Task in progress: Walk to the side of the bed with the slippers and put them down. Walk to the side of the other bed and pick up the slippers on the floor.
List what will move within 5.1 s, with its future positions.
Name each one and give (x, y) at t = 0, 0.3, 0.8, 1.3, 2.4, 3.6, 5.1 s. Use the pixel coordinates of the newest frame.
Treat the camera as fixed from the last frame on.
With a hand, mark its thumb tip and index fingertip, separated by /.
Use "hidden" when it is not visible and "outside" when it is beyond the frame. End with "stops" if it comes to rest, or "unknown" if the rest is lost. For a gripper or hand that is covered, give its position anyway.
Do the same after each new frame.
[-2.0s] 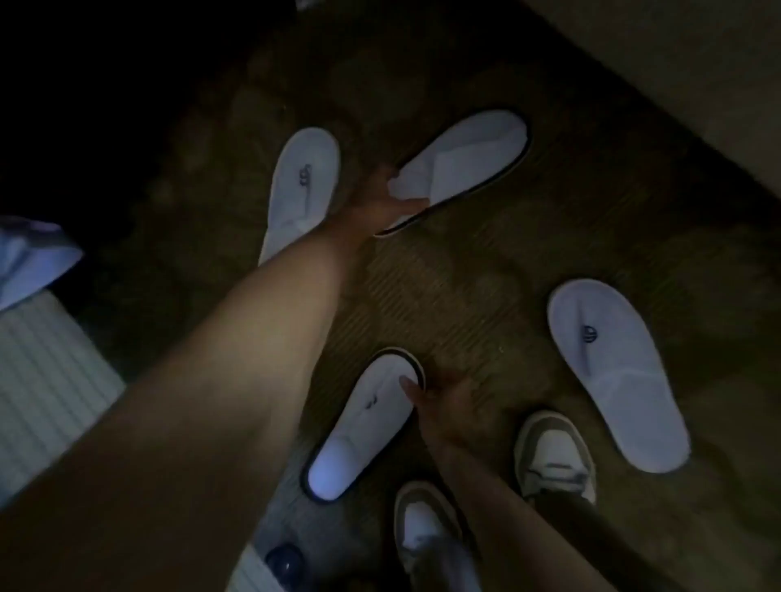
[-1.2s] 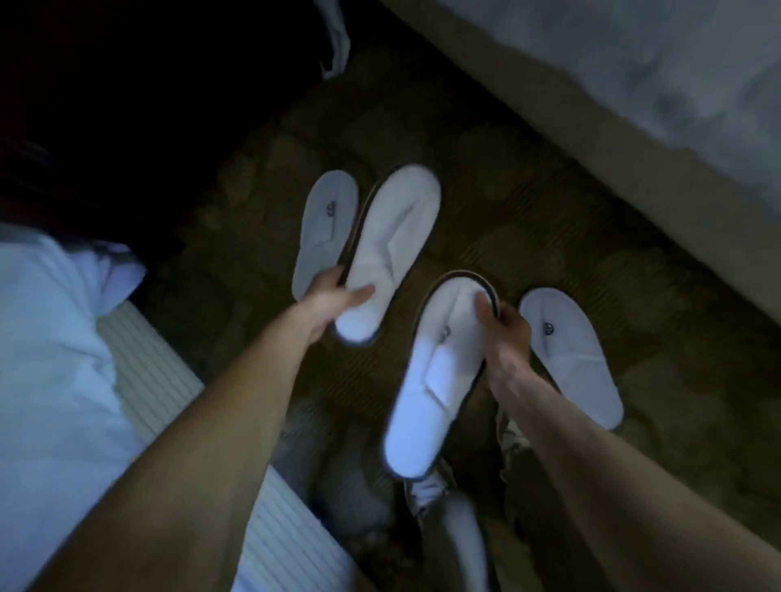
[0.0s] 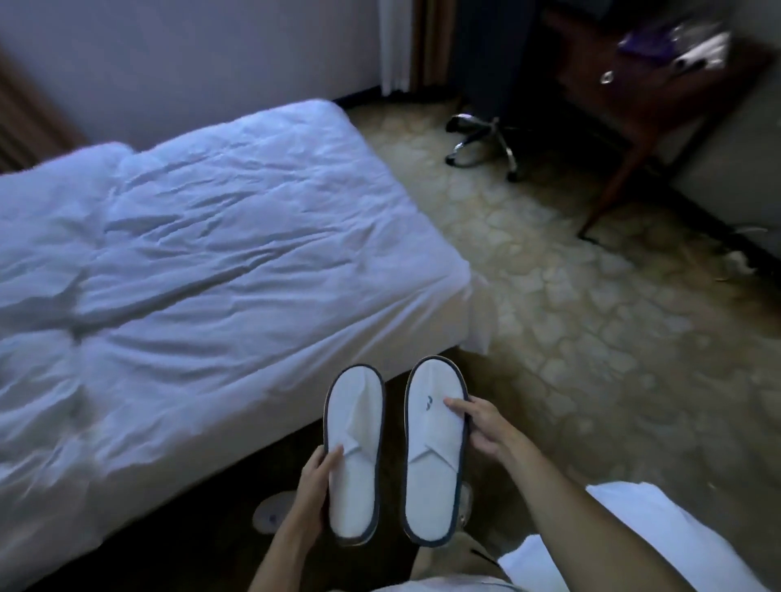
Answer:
white slipper with dark trim: (354, 452) (470, 361) (566, 277) (557, 193) (427, 211) (419, 224) (419, 224)
white slipper with dark trim and logo: (434, 449) (555, 389) (625, 304) (600, 206) (442, 227) (430, 236) (430, 236)
left hand: (347, 448)/(351, 450) (469, 354)/(463, 354) (575, 257)/(556, 272) (560, 180)/(553, 184) (425, 203)/(425, 203) (435, 188)/(435, 190) (683, 390)/(665, 393)
right hand: (443, 405)/(441, 405) (581, 343)/(572, 352) (655, 275)/(649, 289) (626, 182)/(624, 193) (456, 220)/(456, 225) (456, 200)/(452, 206) (594, 288)/(599, 290)

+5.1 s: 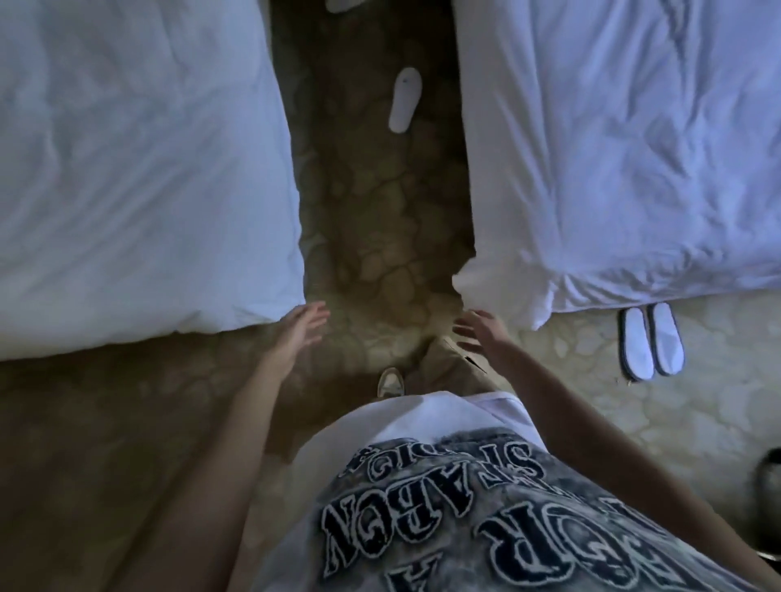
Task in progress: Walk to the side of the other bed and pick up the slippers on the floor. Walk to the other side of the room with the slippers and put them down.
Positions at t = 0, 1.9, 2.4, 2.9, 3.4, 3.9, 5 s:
all-white slipper with looped logo: (344, 5) (344, 5) (347, 4) (350, 4) (360, 6) outside (363, 333)
all-white slipper with round logo: (405, 99) (405, 99) (404, 98) (403, 96) (395, 8) outside (267, 301)
left hand: (316, 310)/(325, 310) outside unknown
right hand: (462, 311)/(457, 315) (401, 4)/(406, 35) unknown

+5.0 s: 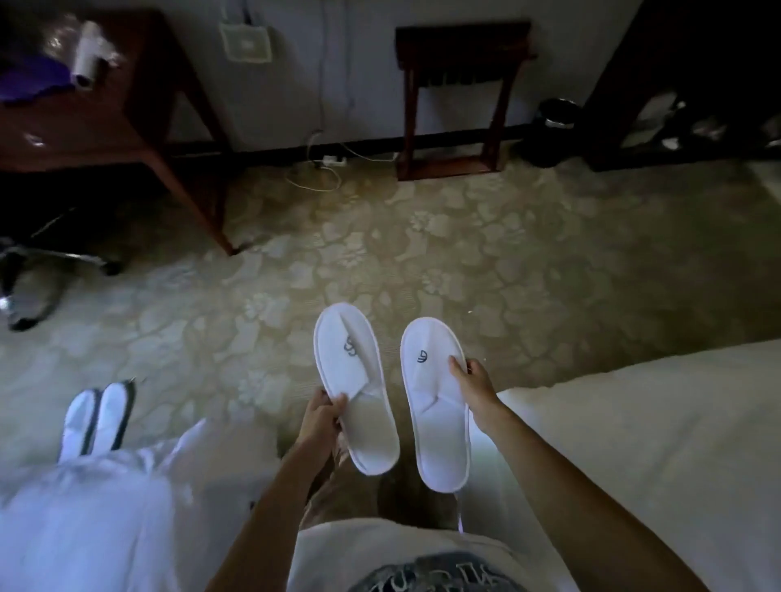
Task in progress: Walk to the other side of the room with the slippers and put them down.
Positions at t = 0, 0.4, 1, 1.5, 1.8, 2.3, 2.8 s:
all-white slipper with looped logo: (356, 387) (416, 275) (517, 254) (553, 299) (557, 331) (564, 365) (563, 365)
all-white slipper with round logo: (436, 402) (488, 300) (569, 253) (595, 288) (592, 317) (599, 358) (591, 353)
left hand: (348, 400)/(346, 392) (409, 271)/(405, 270) (520, 238)/(505, 247) (550, 291)/(545, 289) (559, 326)/(550, 327) (565, 361)/(554, 362) (563, 362)/(555, 364)
right hand: (448, 356)/(451, 370) (511, 262)/(512, 276) (589, 219)/(586, 234) (604, 261)/(602, 271) (598, 295)/(597, 301) (604, 338)/(606, 342) (595, 336)/(598, 340)

